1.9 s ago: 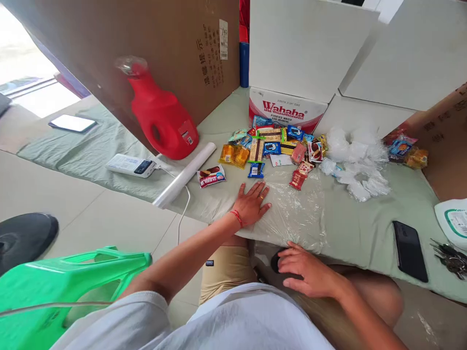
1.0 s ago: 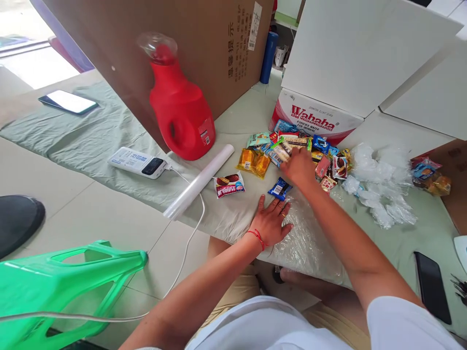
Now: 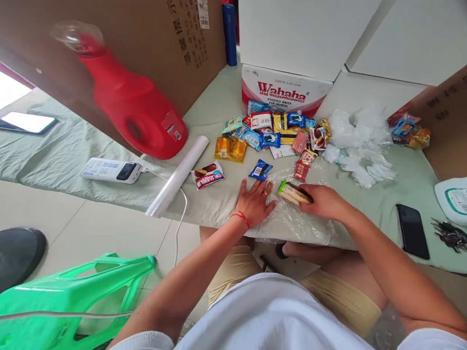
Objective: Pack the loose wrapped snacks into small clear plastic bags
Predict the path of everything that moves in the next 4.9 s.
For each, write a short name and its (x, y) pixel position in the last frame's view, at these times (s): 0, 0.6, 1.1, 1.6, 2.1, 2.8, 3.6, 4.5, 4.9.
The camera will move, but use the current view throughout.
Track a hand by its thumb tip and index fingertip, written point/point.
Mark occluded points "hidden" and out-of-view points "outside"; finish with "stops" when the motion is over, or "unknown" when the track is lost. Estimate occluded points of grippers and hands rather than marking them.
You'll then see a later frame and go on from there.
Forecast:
green-edged wafer packet: (294, 193) (290, 196) (306, 202) (306, 202) (305, 203) (304, 202) (292, 199) (299, 198) (304, 201)
clear plastic sheet: (299, 212) (299, 212) (299, 212) (301, 214) (300, 201) (306, 201) (296, 199) (302, 199) (303, 200)
left hand: (276, 201)/(274, 183) (269, 198)/(273, 181) (261, 216)/(276, 211) (274, 233)/(276, 217) (275, 197)/(274, 200) (272, 194)/(272, 196) (279, 183)/(276, 185) (283, 188)/(288, 184) (295, 192)/(300, 184)
right hand: (301, 202)/(297, 191) (296, 205)/(288, 187) (333, 230)/(321, 218) (333, 231)/(324, 231) (327, 203)/(326, 209) (294, 181)/(291, 182) (283, 179)/(282, 183) (314, 200)/(320, 198) (317, 203)/(316, 203)

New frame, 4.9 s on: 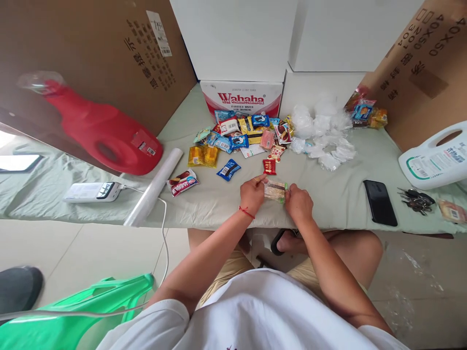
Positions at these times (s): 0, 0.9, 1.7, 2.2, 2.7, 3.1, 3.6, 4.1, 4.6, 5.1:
green-edged wafer packet: (275, 192) (277, 189) (369, 153) (374, 127) stops
clear plastic sheet: (275, 192) (277, 189) (369, 153) (374, 127) stops
clear plastic sheet: (298, 146) (298, 146) (298, 146) (298, 146) (298, 146) (299, 144) (316, 151) (281, 162) (272, 172) (271, 176)
left hand: (264, 185)/(269, 176) (286, 205)/(289, 208) (232, 195)/(228, 186) (229, 198)/(230, 193) (229, 198)/(229, 195) (230, 198)/(231, 196) (230, 199)/(233, 197) (234, 194)/(234, 194) (267, 173)/(261, 178) (266, 176)/(261, 182)
right hand: (288, 192)/(289, 193) (285, 200)/(281, 199) (367, 153)/(374, 153) (369, 121)/(368, 121) unknown

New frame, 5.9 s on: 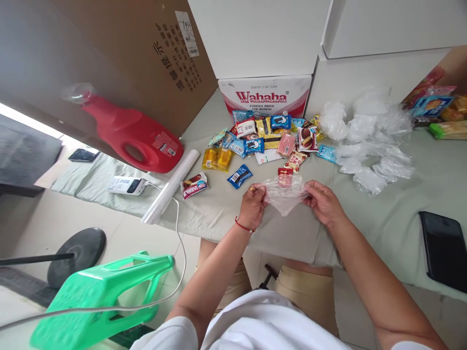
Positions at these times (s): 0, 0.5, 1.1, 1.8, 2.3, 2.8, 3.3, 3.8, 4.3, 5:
clear plastic sheet: (283, 194) (289, 209) (305, 206) (294, 201) (300, 227) (287, 218) (268, 222) (270, 226) (270, 248) (264, 235)
left hand: (268, 186)/(264, 189) (273, 193)/(267, 192) (302, 210)/(298, 215) (297, 208)/(295, 211) (268, 217)/(264, 218) (243, 219)/(238, 221) (246, 209)/(241, 213) (239, 226)/(246, 242) (249, 209)/(251, 221) (248, 199)/(252, 212)
right hand: (307, 183)/(305, 189) (302, 191)/(304, 195) (308, 187)/(308, 190) (317, 199)/(306, 198) (331, 213)/(328, 216) (338, 212)/(340, 211) (294, 216)/(291, 216) (311, 212)/(311, 212) (310, 209)/(311, 209) (289, 204)/(297, 207)

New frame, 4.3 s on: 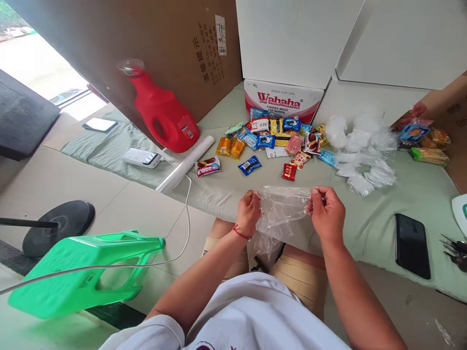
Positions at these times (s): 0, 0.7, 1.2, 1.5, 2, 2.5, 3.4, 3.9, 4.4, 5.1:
clear plastic sheet: (281, 212) (274, 205) (261, 199) (266, 204) (267, 203) (262, 199) (262, 199) (264, 196) stops
pink snack packet: (294, 145) (294, 145) (294, 145) (294, 145) (294, 145) (294, 147) (277, 186) stops
blue cookie packet: (266, 141) (266, 141) (266, 141) (266, 141) (266, 141) (266, 141) (266, 141) (266, 141) (265, 143) (283, 177)
left hand: (262, 187)/(259, 200) (260, 180)/(260, 194) (234, 173)/(231, 186) (250, 182)/(246, 187) (240, 175)/(238, 178) (251, 192)/(254, 189) (248, 195)/(254, 183) (250, 192)/(257, 181) (255, 187)/(261, 176) (256, 187)/(262, 177)
right hand: (314, 190)/(312, 194) (294, 189)/(299, 195) (302, 196)/(308, 201) (300, 196)/(305, 202) (306, 205)/(308, 210) (289, 152)/(295, 148) (278, 182)/(279, 186) (294, 172)/(292, 174) (276, 143)/(275, 138) (288, 181)/(284, 171)

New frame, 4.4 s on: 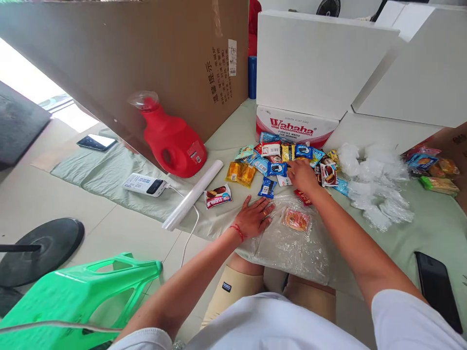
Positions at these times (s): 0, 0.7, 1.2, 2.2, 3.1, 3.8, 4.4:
clear plastic sheet: (292, 238) (292, 238) (292, 238) (307, 231) (302, 220) (298, 221) (291, 225)
blue cookie packet: (278, 169) (301, 211) (297, 221) (300, 221) (301, 220) (292, 217) (291, 221)
left hand: (270, 219)/(275, 206) (271, 219)/(275, 207) (261, 220)/(267, 209) (273, 223)/(276, 224) (283, 228)/(294, 219) (274, 215)/(272, 203) (267, 217)/(263, 218)
right hand: (290, 172)/(289, 165) (307, 218)/(302, 205) (310, 239)/(305, 225) (335, 255)/(326, 254) (291, 196)/(290, 193) (300, 230)/(286, 223) (301, 231)/(285, 228)

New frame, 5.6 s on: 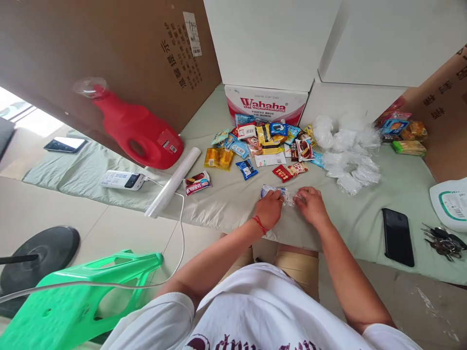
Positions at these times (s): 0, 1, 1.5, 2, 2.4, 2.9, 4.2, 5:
clear plastic sheet: (281, 199) (289, 201) (413, 172) (409, 148) (412, 156) stops
pink snack packet: hidden (289, 201) (415, 171) (409, 148) (412, 156) stops
blue cookie packet: (273, 193) (359, 181) (404, 175) hidden hidden hidden hidden hidden
clear plastic sheet: (330, 161) (330, 161) (330, 161) (330, 161) (329, 161) (291, 195) (287, 207) (288, 221)
left hand: (280, 202)/(282, 205) (295, 222)/(307, 217) (250, 201)/(255, 199) (238, 203)/(240, 200) (237, 206)/(240, 203) (278, 203)/(277, 205) (282, 207)/(277, 207) (277, 206)/(270, 213)
right hand: (294, 196)/(294, 196) (303, 204)/(294, 206) (418, 173)/(424, 179) (395, 143)/(403, 145) (330, 155)/(331, 157) (291, 203)/(293, 203) (301, 205)/(301, 210) (308, 207)/(308, 212)

